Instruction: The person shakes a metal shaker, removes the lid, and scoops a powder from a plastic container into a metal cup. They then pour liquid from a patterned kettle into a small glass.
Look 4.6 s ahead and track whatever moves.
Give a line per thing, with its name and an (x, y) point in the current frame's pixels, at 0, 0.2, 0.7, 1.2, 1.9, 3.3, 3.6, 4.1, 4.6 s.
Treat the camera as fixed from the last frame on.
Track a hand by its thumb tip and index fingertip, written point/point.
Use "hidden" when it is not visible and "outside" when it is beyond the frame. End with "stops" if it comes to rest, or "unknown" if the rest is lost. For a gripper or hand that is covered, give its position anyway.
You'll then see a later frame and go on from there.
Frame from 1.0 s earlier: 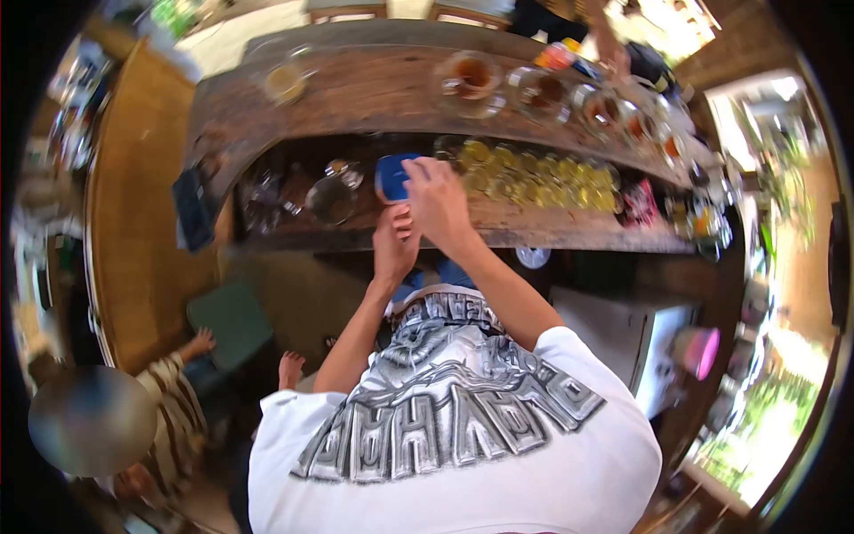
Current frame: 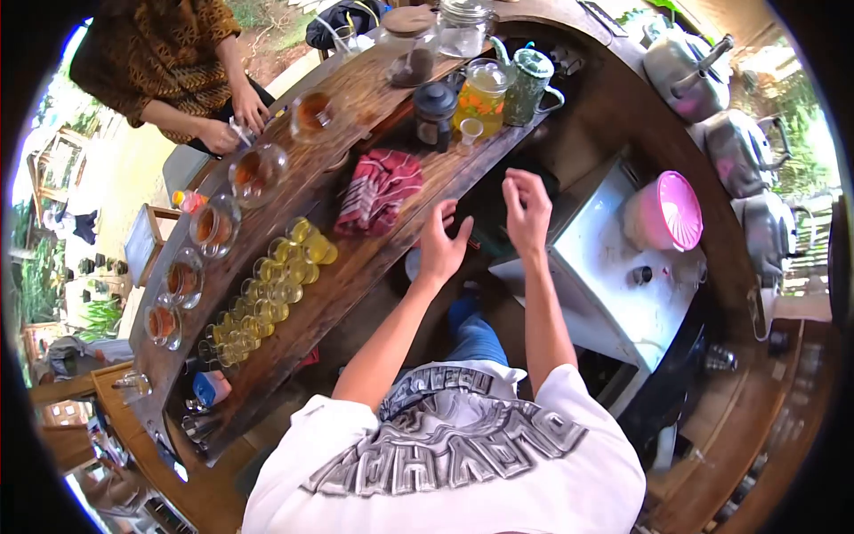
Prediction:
green and white patterned kettle: (526, 85) (526, 85) (528, 78) (553, 94) (470, 205) (201, 414) (202, 425) (199, 435) (190, 438)
small clear measuring glass: (470, 133) (470, 133) (471, 130) (481, 166) (347, 298) (192, 444) (192, 449) stops
left hand: (470, 221)/(453, 203) (493, 169)/(461, 153) (485, 130)/(460, 126) (492, 168)/(474, 159) (369, 295)/(340, 290) (205, 447)/(190, 442) (204, 453)/(190, 446) stops
right hand: (505, 180)/(509, 171) (556, 111)/(564, 108) (549, 82)/(547, 94) (583, 104)/(580, 105) (539, 185)/(525, 184) (197, 388)/(200, 390) (201, 403)/(204, 406) (197, 414)/(202, 420) (188, 417)/(194, 428)

